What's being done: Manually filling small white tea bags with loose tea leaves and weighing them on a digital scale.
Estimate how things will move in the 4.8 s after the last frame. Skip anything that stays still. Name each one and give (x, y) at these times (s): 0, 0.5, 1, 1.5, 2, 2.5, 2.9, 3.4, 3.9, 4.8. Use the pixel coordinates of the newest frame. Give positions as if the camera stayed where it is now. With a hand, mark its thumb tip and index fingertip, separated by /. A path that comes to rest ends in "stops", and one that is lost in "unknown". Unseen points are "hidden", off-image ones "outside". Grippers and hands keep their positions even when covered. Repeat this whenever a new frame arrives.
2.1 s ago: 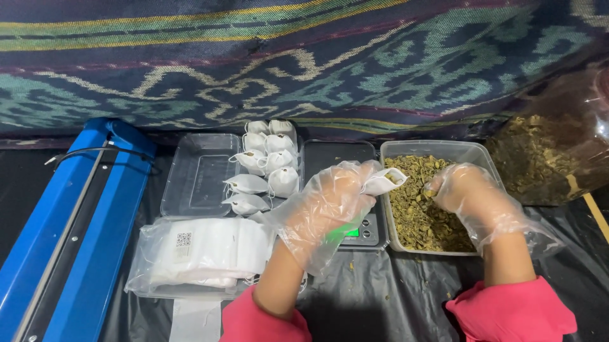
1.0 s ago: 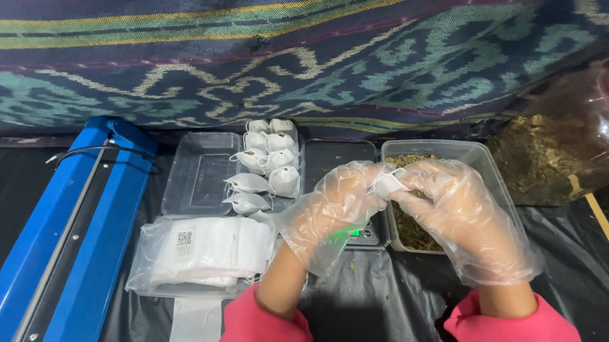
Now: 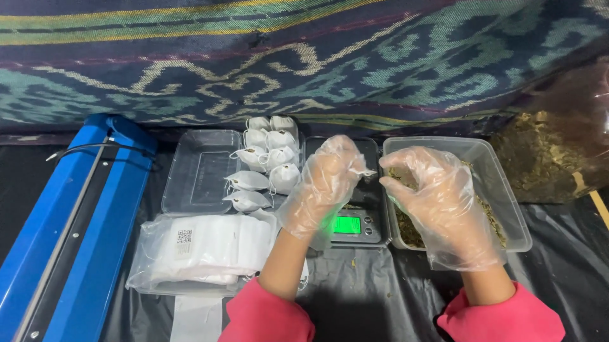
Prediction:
white drawstring tea bag: (360, 168) (351, 180) (342, 179) (342, 179) (344, 182) (377, 195) (381, 193) (388, 189) (383, 173) (355, 182)
left hand: (370, 161)/(368, 158) (363, 169)/(364, 163) (329, 176)/(334, 166) (321, 180)/(330, 170) (318, 193)/(339, 163) (372, 200)/(386, 193) (365, 200)/(366, 197) (385, 196)/(382, 183) (381, 189)/(371, 167) (339, 172)/(350, 163)
right hand: (378, 172)/(381, 162) (378, 183)/(379, 171) (376, 186)/(376, 173) (347, 199)/(352, 192) (355, 184)/(359, 190) (395, 197)/(398, 193) (393, 202)/(398, 188) (399, 189)/(404, 182) (446, 174)/(456, 175) (449, 184)/(458, 168)

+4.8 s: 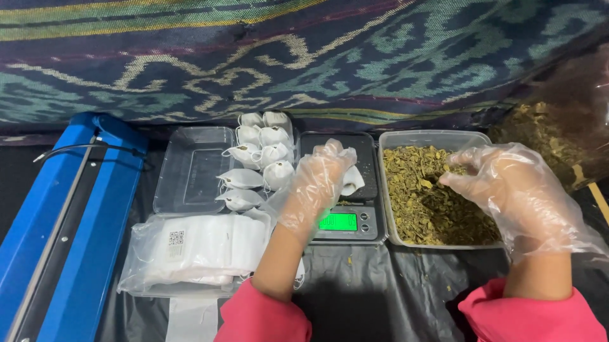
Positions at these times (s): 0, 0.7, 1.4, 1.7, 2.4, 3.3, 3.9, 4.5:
white drawstring tea bag: (350, 178) (345, 174) (345, 174) (352, 173) (405, 178) (420, 174) (401, 166) (394, 163)
left hand: (334, 168)/(346, 159) (309, 171)/(330, 145) (329, 176)/(323, 155) (341, 174)/(339, 170) (419, 205)/(406, 152) (424, 199)/(416, 166) (403, 181)/(401, 161) (398, 176)/(394, 160)
right hand: (447, 179)/(455, 162) (442, 180)/(450, 163) (435, 182)/(440, 164) (409, 186)/(406, 177) (422, 173)/(421, 168) (450, 189)/(427, 167) (416, 182)/(415, 173) (439, 177)/(434, 174)

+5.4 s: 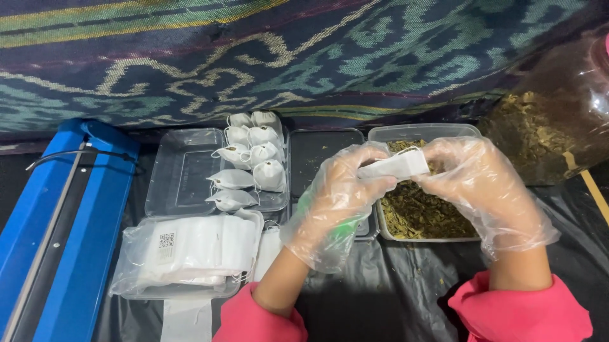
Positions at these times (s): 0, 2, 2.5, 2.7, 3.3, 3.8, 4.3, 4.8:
white drawstring tea bag: (394, 166) (347, 157) (333, 164) (333, 164) (333, 164) (333, 164) (345, 161) (361, 161)
left hand: (392, 180)/(389, 160) (330, 158)/(336, 163) (313, 176)/(318, 172) (311, 174)/(310, 165) (312, 175)/(313, 168) (310, 188)/(313, 180) (295, 154)/(319, 145) (358, 150)/(356, 153)
right hand: (416, 176)/(412, 169) (394, 174)/(393, 157) (392, 177)/(390, 162) (392, 178)/(390, 162) (390, 180)/(391, 167) (388, 182)/(390, 168) (404, 204)/(399, 192) (410, 200)/(398, 195)

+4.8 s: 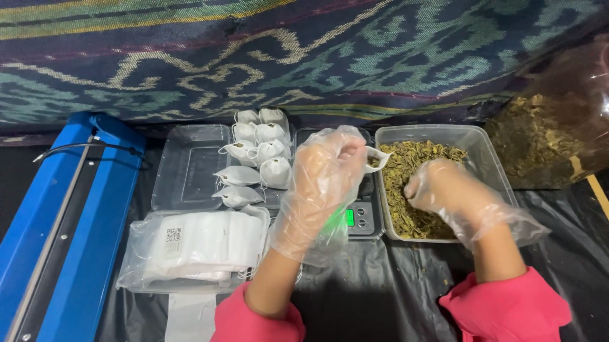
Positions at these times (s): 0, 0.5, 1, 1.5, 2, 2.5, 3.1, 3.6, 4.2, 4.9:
white drawstring tea bag: (372, 159) (451, 198) (437, 200) (432, 200) (433, 197) (401, 171) (391, 165) (385, 162) (352, 150) (342, 163)
pinch of dried tea leaves: (411, 193) (490, 157) (454, 175) (451, 187) hidden hidden hidden hidden hidden hidden
left hand: (369, 147)/(368, 151) (441, 198)/(441, 186) (435, 193)/(430, 185) (430, 195)/(425, 184) (425, 190)/(427, 182) (397, 168)/(395, 153) (385, 160)/(388, 157) (383, 155)/(383, 156) (339, 146)/(346, 143) (310, 170)/(321, 169)
right hand: (419, 200)/(407, 194) (485, 179)/(485, 159) (447, 190)/(449, 173) (452, 195)/(444, 185) (464, 192)/(455, 177) (420, 176)/(417, 175) (411, 166)/(410, 155) (409, 167)/(400, 157) (408, 170)/(407, 142) (408, 182)/(404, 157)

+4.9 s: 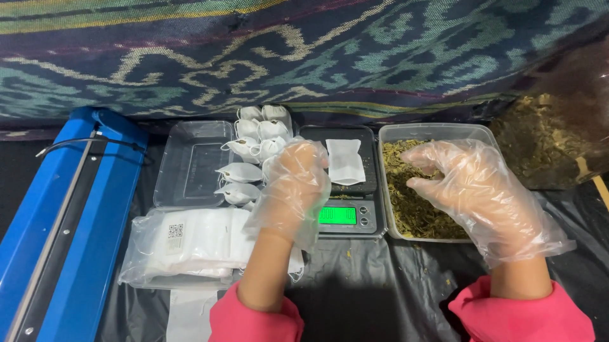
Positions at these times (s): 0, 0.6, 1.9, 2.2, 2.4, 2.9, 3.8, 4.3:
white drawstring tea bag: (345, 161) (345, 161) (345, 161) (356, 148) (364, 156) (385, 186) (387, 184) (374, 198)
left hand: (313, 168)/(323, 168) (304, 171)/(318, 165) (334, 159)/(328, 161) (333, 156)/(330, 157) (367, 149)/(354, 162) (394, 172)/(398, 172) (338, 132)/(345, 135) (365, 143)/(379, 152)
right hand: (412, 183)/(407, 157) (411, 185)/(404, 160) (401, 190)/(394, 165) (391, 173)/(393, 153) (385, 168)/(391, 140) (384, 173)/(387, 169) (381, 176)/(392, 182) (383, 186)/(378, 190)

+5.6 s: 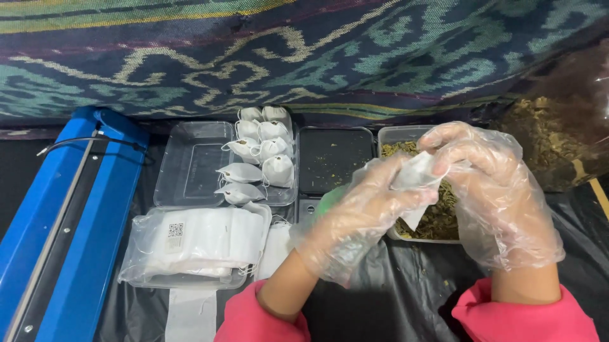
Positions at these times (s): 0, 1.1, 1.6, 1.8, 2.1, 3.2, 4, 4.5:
white drawstring tea bag: (416, 185) (402, 186) (351, 188) (295, 177) (267, 189) (275, 185) (269, 191) hidden
left hand: (433, 191)/(427, 173) (416, 176)/(414, 166) (331, 160)/(337, 157) (239, 156)/(286, 147) (241, 162)/(243, 175) (254, 173)/(264, 173) (227, 183)/(227, 166) (282, 171)/(284, 182)
right hand: (455, 178)/(436, 176) (413, 169)/(426, 162) (418, 177)/(442, 191) (413, 164)/(428, 188) (405, 171)/(412, 193) (405, 176)/(413, 182) (431, 161)/(414, 163) (271, 207)/(270, 198)

